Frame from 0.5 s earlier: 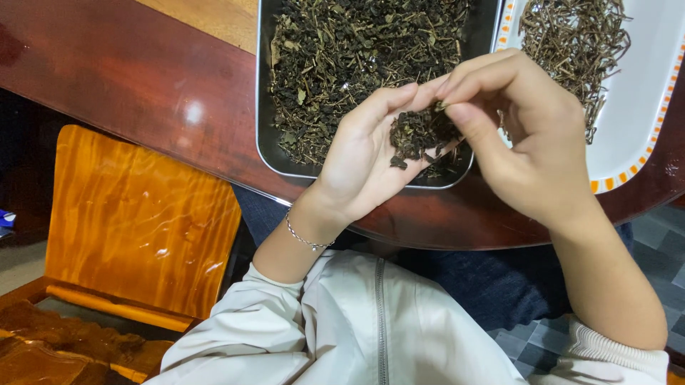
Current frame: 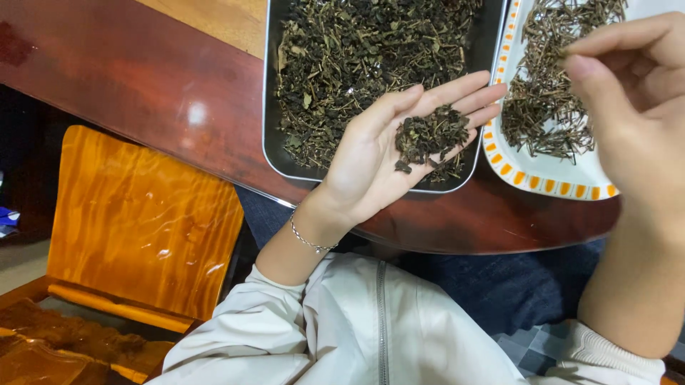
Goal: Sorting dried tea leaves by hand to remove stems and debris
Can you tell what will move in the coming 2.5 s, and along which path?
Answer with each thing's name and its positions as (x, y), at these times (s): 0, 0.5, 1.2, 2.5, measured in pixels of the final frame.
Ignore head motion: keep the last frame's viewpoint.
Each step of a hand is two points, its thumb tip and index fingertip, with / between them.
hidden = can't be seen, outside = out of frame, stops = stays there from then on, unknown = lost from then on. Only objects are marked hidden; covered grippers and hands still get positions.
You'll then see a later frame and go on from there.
handful of dried tea leaves: (431, 135) (430, 137) (420, 143) (416, 142)
left hand: (420, 90)/(488, 78) (416, 85)/(471, 84) (394, 68)/(470, 87) (399, 65)/(476, 82)
right hand: (573, 57)/(577, 46) (507, 75)/(496, 73) (401, 139)/(405, 126) (441, 109)/(441, 99)

